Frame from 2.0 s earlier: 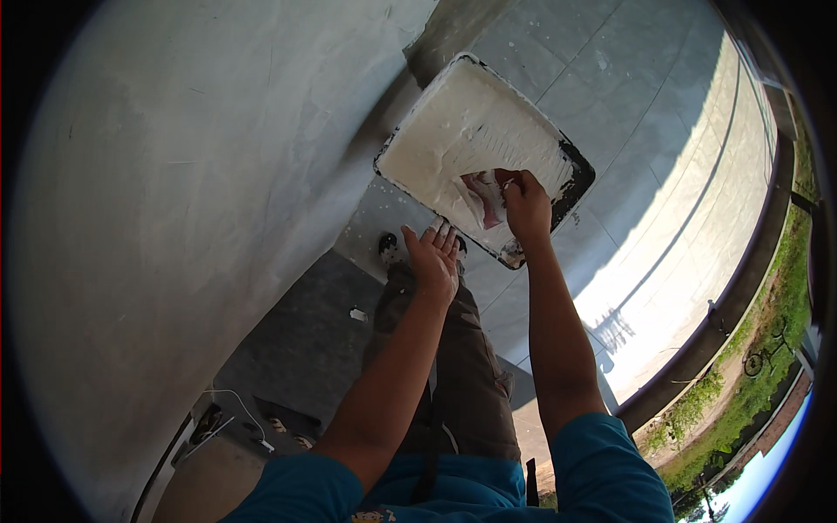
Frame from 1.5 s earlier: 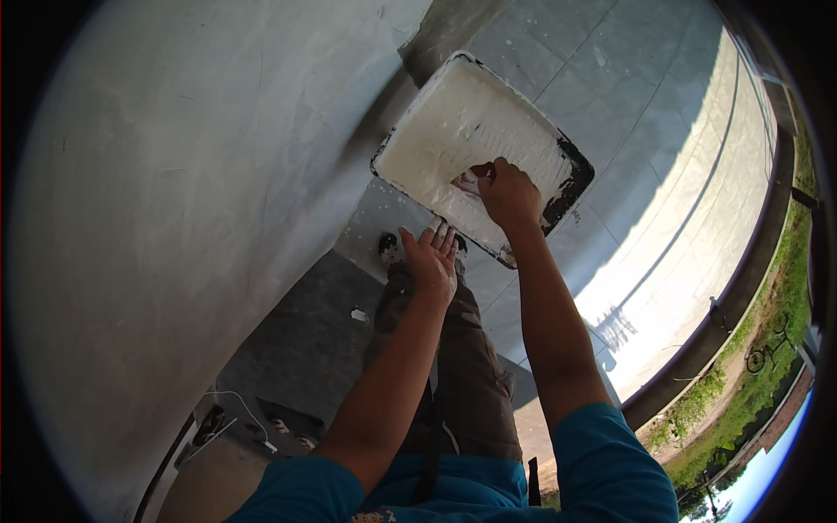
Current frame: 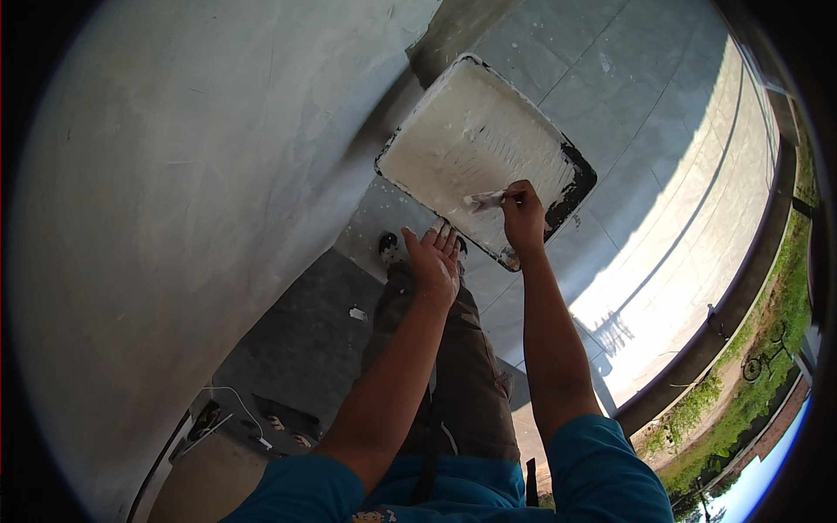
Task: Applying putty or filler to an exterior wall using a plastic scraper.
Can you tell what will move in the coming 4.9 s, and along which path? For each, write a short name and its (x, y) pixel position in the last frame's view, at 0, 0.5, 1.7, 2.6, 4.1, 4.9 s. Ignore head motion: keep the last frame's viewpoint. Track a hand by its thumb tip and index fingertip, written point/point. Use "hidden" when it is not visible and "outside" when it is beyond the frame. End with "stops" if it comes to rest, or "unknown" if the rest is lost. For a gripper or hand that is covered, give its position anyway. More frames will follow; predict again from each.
red plastic putty scraper: (487, 201) (483, 199) (486, 196) (510, 199) hidden hidden
right hand: (507, 197)/(507, 192) (503, 195)/(506, 191) (506, 202)/(506, 195) (519, 218)/(519, 203) unknown

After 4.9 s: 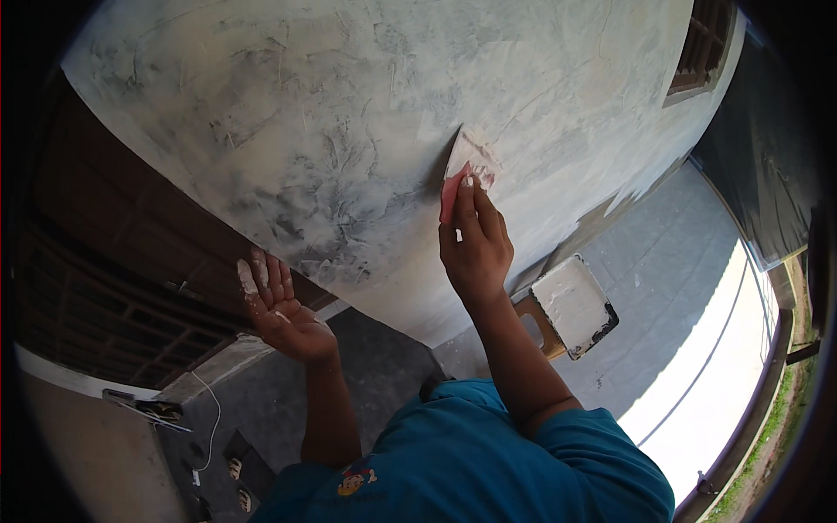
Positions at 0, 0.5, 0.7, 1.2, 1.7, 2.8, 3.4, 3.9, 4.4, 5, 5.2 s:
red plastic putty scraper: (463, 170) (516, 167) (449, 180) (484, 167) (487, 167) (453, 181) (412, 224) (456, 181) (478, 176) (557, 259) (577, 299)
left hand: (262, 312)/(242, 263) (246, 314)/(237, 262) (253, 318)/(235, 268) (349, 331)/(364, 281) (362, 322)/(382, 280) (371, 328)/(385, 275) (366, 337)/(385, 281) (366, 331)/(388, 280) (387, 322)/(408, 275) (586, 284)/(588, 272) (646, 285)/(638, 295)
right hand: (450, 220)/(460, 185) (502, 212)/(513, 179) (440, 220)/(445, 192) (475, 208)/(482, 183) (478, 213)/(483, 186) (448, 225)/(450, 198) (422, 258)/(413, 233) (457, 217)/(452, 194) (470, 216)/(471, 191) (558, 288)/(558, 279) (577, 313)/(577, 309)

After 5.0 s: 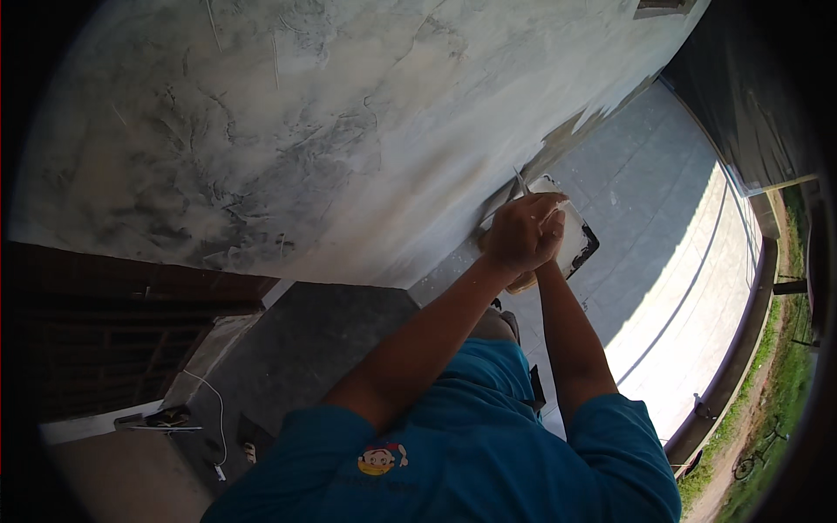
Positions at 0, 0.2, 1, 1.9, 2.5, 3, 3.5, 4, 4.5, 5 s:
red plastic putty scraper: (523, 184) (551, 226) (574, 229) (543, 244) (532, 252) (535, 251) (542, 246) (551, 253) stops
left hand: (560, 216)/(561, 201) (630, 212)/(622, 222) (560, 207)/(573, 218) (495, 244)/(506, 252) stops
right hand: (528, 217)/(527, 207) (554, 240)/(552, 236) (572, 239)/(573, 238) (554, 245)/(554, 238) (544, 253)/(542, 246) (546, 250)/(544, 244) (555, 246)/(551, 244) (557, 257)/(558, 255) stops

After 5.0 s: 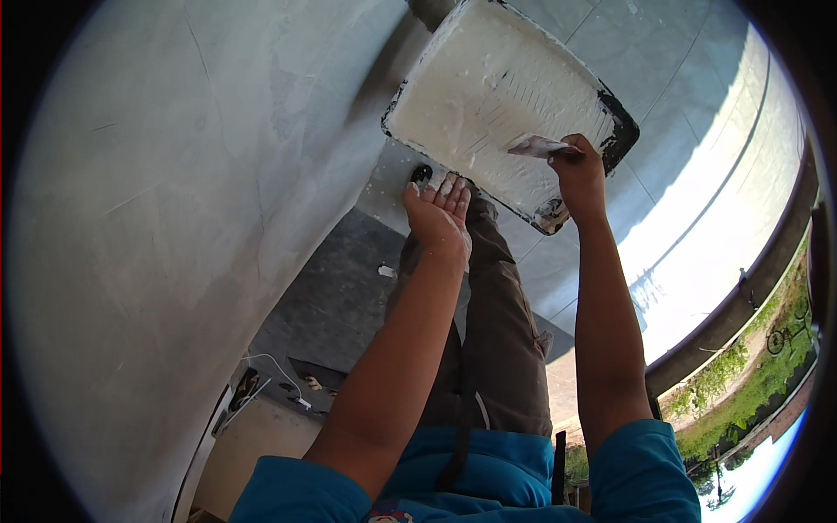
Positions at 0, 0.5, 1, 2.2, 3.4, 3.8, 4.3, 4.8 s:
red plastic putty scraper: (539, 148) (539, 145) (486, 150) (538, 156) hidden hidden hidden hidden
right hand: (553, 156)/(558, 149) (554, 149)/(558, 144) (512, 149)/(511, 138) (548, 168)/(552, 162) unknown

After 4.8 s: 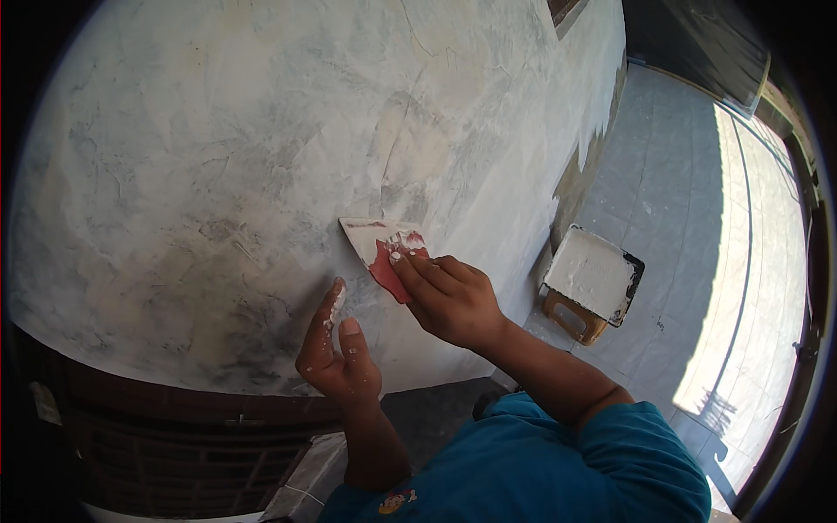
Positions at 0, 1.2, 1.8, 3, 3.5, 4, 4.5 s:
red plastic putty scraper: (383, 251) (453, 138) (412, 200) (388, 338) (353, 320) (307, 304) (214, 259)
left hand: (344, 320)/(335, 287) (340, 344)/(310, 295) (346, 338)/(314, 291) (316, 367)/(301, 340) (292, 382)/(300, 368) (284, 408)/(255, 368) (272, 430)/(231, 383)
right hand: (414, 277)/(401, 243) (457, 209)/(452, 175) (426, 253)/(417, 225) (421, 345)/(401, 328) (380, 342)/(358, 329) (348, 329)/(317, 316) (285, 301)/(246, 277)

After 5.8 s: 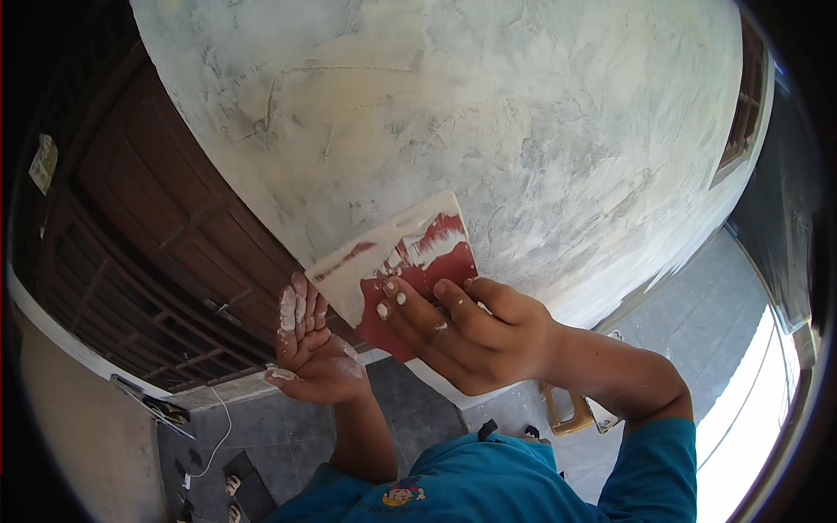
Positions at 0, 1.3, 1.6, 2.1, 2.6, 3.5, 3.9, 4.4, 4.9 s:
red plastic putty scraper: (394, 272) (596, 231) (691, 169) (684, 178) (677, 179) (632, 234) (624, 241) (618, 238) (613, 222)
left hand: (261, 376)/(284, 297) (511, 383)/(502, 295) (525, 367)/(512, 281) (543, 354)/(526, 274) (569, 316)/(549, 249) (567, 294)/(538, 227) (562, 303)/(533, 233) (559, 305)/(531, 235) (557, 310)/(531, 239)
right hand: (439, 315)/(409, 305) (601, 262)/(610, 235) (671, 212)/(684, 188) (664, 224)/(678, 198) (657, 225)/(670, 201) (643, 266)/(651, 242) (628, 263)/(636, 241) (617, 266)/(627, 247) (615, 257)/(623, 236)

